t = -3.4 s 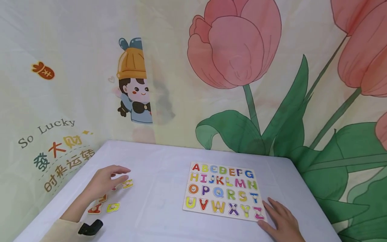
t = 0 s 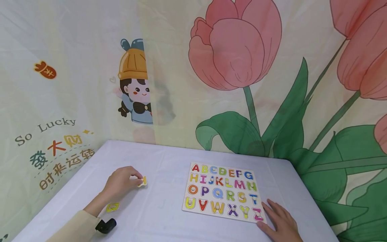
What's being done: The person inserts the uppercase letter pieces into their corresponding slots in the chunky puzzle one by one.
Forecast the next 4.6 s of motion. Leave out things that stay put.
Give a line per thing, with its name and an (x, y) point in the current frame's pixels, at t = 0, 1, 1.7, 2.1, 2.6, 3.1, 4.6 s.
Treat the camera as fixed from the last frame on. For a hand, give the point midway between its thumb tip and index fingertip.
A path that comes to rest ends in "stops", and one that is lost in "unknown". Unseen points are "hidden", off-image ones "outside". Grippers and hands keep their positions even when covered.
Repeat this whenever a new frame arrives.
yellow letter H piece: (142, 182) (190, 187) (193, 177) stops
left hand: (140, 182) (186, 186) (192, 176) (193, 178) (193, 178) (188, 173) (114, 203)

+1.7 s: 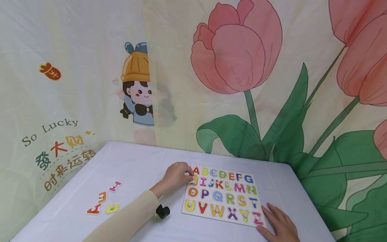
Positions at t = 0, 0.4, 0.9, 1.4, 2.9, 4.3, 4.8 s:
yellow-green letter B piece: (112, 208) (112, 208) (112, 208) (112, 208) (112, 208) (134, 194) (173, 176)
left hand: (192, 179) (193, 180) (193, 180) (188, 175) (115, 203) (132, 193) (172, 176)

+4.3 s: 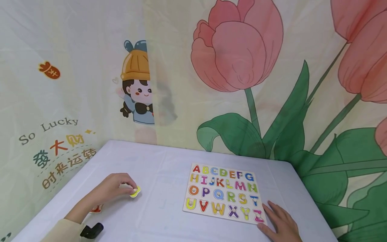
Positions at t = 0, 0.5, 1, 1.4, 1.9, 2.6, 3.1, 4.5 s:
yellow-green letter B piece: (135, 192) (174, 175) (197, 169) (201, 169) (204, 170) stops
left hand: (133, 191) (173, 175) (196, 169) (200, 169) (203, 169) (204, 170) (195, 166) (116, 183)

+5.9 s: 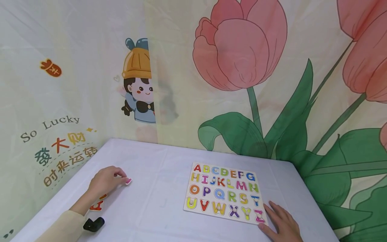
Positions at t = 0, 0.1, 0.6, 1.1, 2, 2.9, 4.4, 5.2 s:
pink letter I piece: (127, 181) (128, 182) (128, 182) (128, 182) (129, 181) (129, 181) (177, 175) (203, 179)
left hand: (125, 181) (125, 183) (127, 182) (126, 184) (128, 181) (128, 183) (176, 175) (201, 179)

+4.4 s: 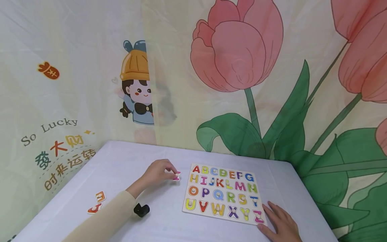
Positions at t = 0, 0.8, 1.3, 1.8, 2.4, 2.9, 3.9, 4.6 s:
pink letter I piece: (176, 176) (202, 180) stops
left hand: (175, 177) (200, 180) (202, 180) (203, 181) (196, 177) (171, 180) (104, 191) (99, 196)

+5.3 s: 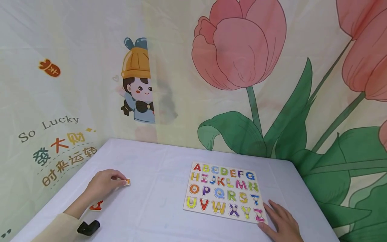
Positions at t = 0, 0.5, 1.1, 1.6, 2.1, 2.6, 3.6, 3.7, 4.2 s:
orange letter E piece: (126, 182) (127, 183) (126, 183) (133, 179) (168, 173) (195, 168) (217, 170) (220, 171) (226, 171)
left hand: (123, 184) (124, 183) (124, 184) (132, 178) (166, 173) (191, 169) (217, 170) (219, 170) (226, 171)

